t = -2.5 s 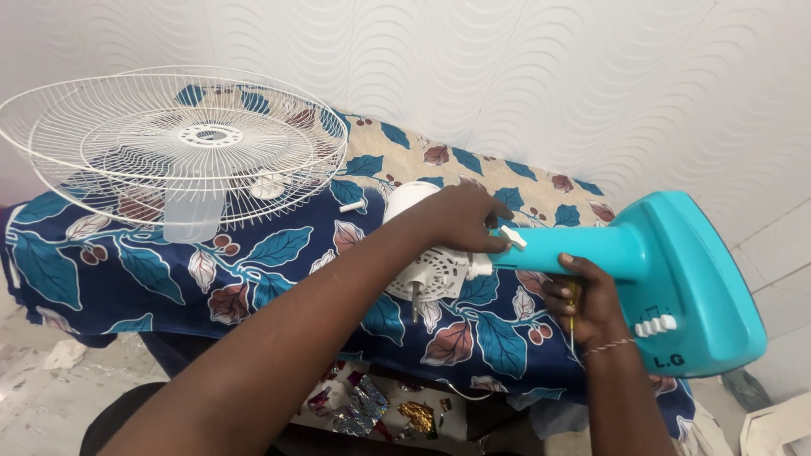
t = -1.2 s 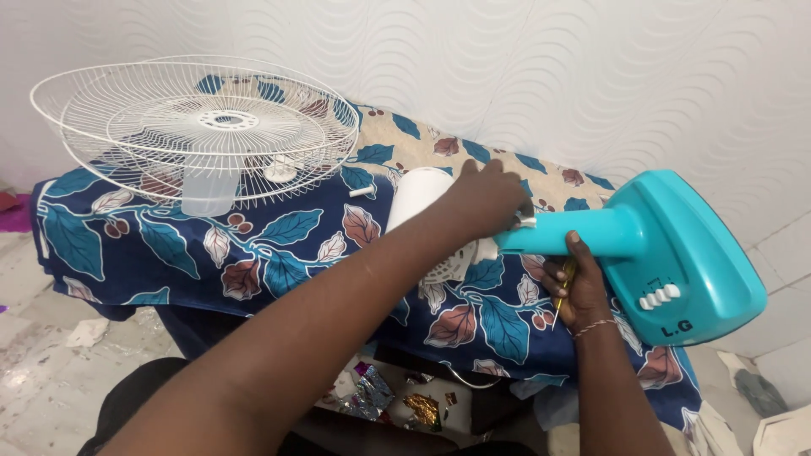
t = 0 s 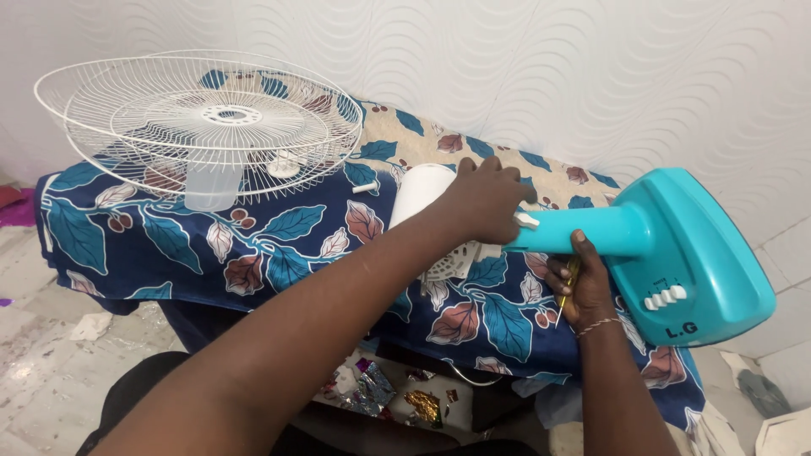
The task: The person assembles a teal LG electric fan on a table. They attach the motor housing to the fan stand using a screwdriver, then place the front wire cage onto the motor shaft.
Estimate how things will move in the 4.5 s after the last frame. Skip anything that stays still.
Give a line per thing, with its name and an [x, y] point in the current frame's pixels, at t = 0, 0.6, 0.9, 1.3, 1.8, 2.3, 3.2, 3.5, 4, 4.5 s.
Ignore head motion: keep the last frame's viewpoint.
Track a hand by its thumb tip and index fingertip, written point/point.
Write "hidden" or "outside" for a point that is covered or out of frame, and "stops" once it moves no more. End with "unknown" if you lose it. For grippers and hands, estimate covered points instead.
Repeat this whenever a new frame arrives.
left hand: [512, 229]/[528, 207] [513, 220]/[530, 218] [517, 215]/[531, 215] [515, 222]/[524, 196] [516, 216]/[533, 205] [518, 223]/[535, 209] [516, 225]/[517, 191] [520, 211]/[508, 191] [520, 223]/[537, 204] [527, 230]/[514, 202]

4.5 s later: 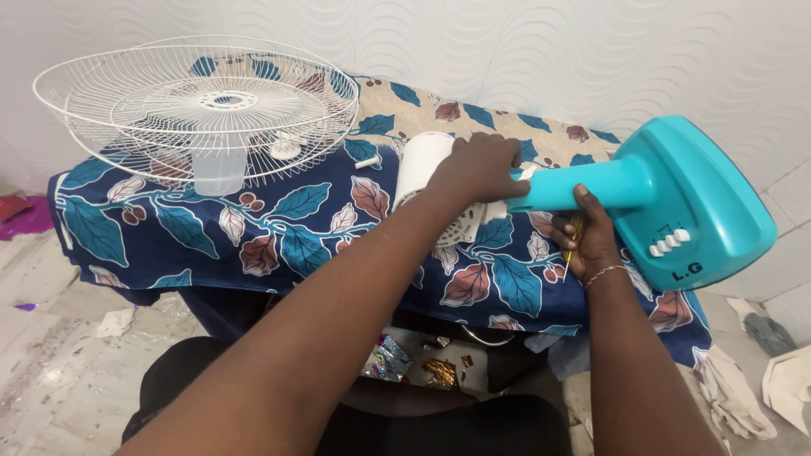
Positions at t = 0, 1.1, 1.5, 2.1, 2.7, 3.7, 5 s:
teal fan stand with white motor: [604, 185] [600, 186] [603, 187] [618, 193] [616, 189] [612, 183] [588, 191]
yellow screwdriver: [574, 236] [561, 249] stops
left hand: [526, 192]/[510, 166] [516, 180]/[503, 167] [506, 146]/[498, 146] [494, 130]/[493, 136] [495, 135]/[490, 141] [476, 152]/[461, 150] [482, 164]/[494, 150]
right hand: [578, 186]/[568, 194] [561, 189]/[587, 194] [512, 186]/[533, 179] [519, 179]/[518, 161] [520, 172]/[539, 186] [481, 171]/[471, 164] [507, 175]/[498, 175]

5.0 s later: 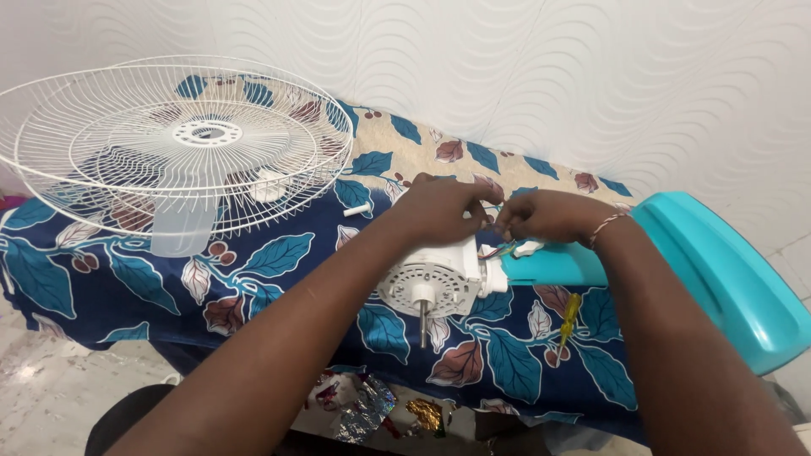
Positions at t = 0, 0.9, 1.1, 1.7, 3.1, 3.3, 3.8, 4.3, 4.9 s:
teal fan stand with white motor: [601, 266] [603, 271] [599, 273] [603, 280] [604, 276] [603, 279] [604, 276] [602, 269] [610, 240]
left hand: [480, 226]/[496, 208] [484, 241]/[491, 237] [494, 241]/[499, 239] [485, 262]/[485, 259] [482, 268]/[477, 253] [483, 248]/[483, 247] [439, 272]/[427, 213] [448, 267]/[436, 208] [478, 164]/[449, 158]
right hand: [509, 235]/[499, 232] [516, 240]/[513, 236] [518, 241]/[517, 243] [520, 239]/[518, 239] [517, 236]/[521, 233] [519, 229]/[518, 235] [543, 288]/[558, 224] [533, 289]/[550, 238] [533, 246]/[554, 205]

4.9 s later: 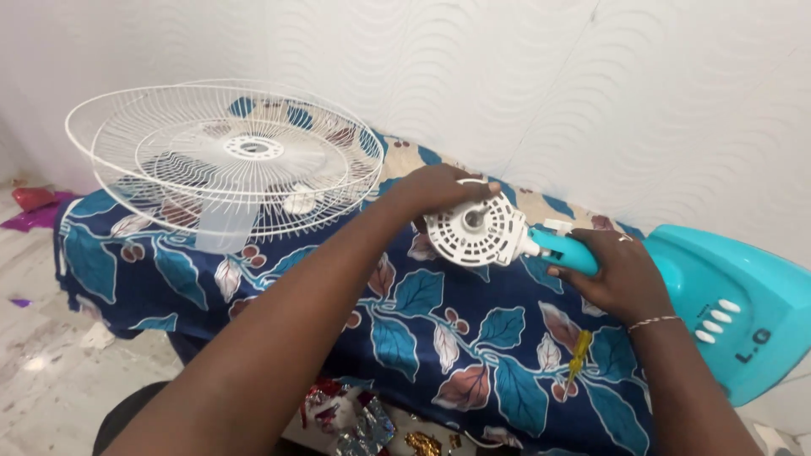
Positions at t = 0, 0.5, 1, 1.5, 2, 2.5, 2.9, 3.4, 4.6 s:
teal fan stand with white motor: [627, 272] [628, 249] [616, 252] [611, 256] [613, 253] [619, 257] [611, 245] [603, 249] [601, 255]
left hand: [503, 190]/[475, 184] [496, 161]/[474, 179] [474, 173]/[487, 166] [474, 168]/[487, 165] [474, 158]/[472, 152] [480, 186]/[450, 146] [480, 181]/[456, 139] [465, 192]/[455, 153] [167, 130]/[108, 106]
right hand: [550, 273]/[573, 235] [543, 232]/[558, 210] [547, 229]/[560, 219] [551, 203]/[555, 197] [541, 204]/[549, 197] [534, 188]/[565, 166] [481, 170]/[497, 156] [507, 139]/[533, 129] [367, 179]/[396, 175]

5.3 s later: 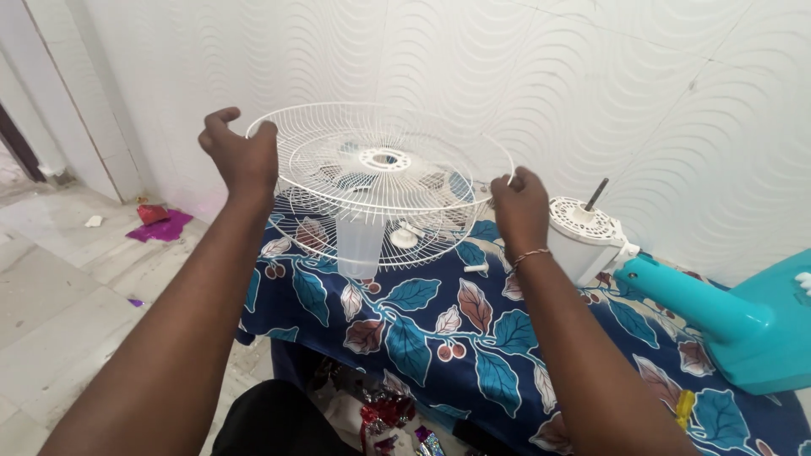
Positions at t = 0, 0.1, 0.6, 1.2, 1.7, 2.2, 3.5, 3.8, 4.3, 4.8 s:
white wire fan guard: [384, 160] [388, 147] [452, 117] [585, 167] [603, 181] [590, 205] [580, 217] [576, 215] [574, 225] [566, 229]
left hand: [269, 127]/[234, 111] [267, 121]/[231, 110] [322, 125]/[306, 119] [460, 138]/[450, 114] [477, 143]/[469, 123] [474, 163]/[460, 146] [466, 175]/[456, 165] [457, 166]/[454, 159] [444, 184]/[440, 203] [439, 194]/[431, 207]
right hand: [495, 180]/[517, 168] [505, 172]/[528, 158] [607, 141]/[638, 107] [766, 230]/[776, 211] [790, 246]/[787, 228] [762, 269]/[752, 254] [747, 269]/[754, 270] [742, 272]/[738, 275] [739, 269]/[743, 259] [627, 254]/[638, 229]

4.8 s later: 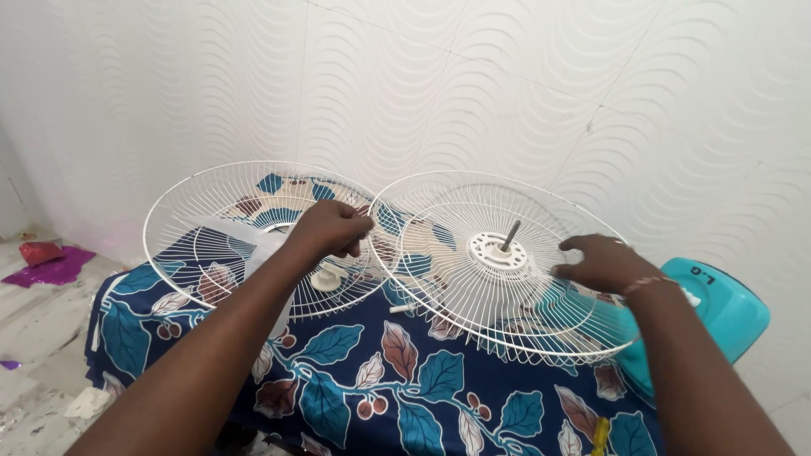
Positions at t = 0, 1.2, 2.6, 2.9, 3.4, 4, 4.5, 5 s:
left hand: [370, 224]/[363, 237] [504, 273]/[506, 234] [454, 227]/[456, 193] [411, 193]/[387, 172] [391, 184]/[390, 193] [389, 192]/[386, 196] [393, 193]/[379, 211] [395, 230]/[376, 250]
right hand: [557, 271]/[566, 245] [534, 286]/[544, 251] [541, 290]/[551, 263] [541, 292]/[551, 271] [545, 289]/[553, 275] [610, 262]/[638, 249] [641, 272]/[637, 269] [633, 262]/[620, 260]

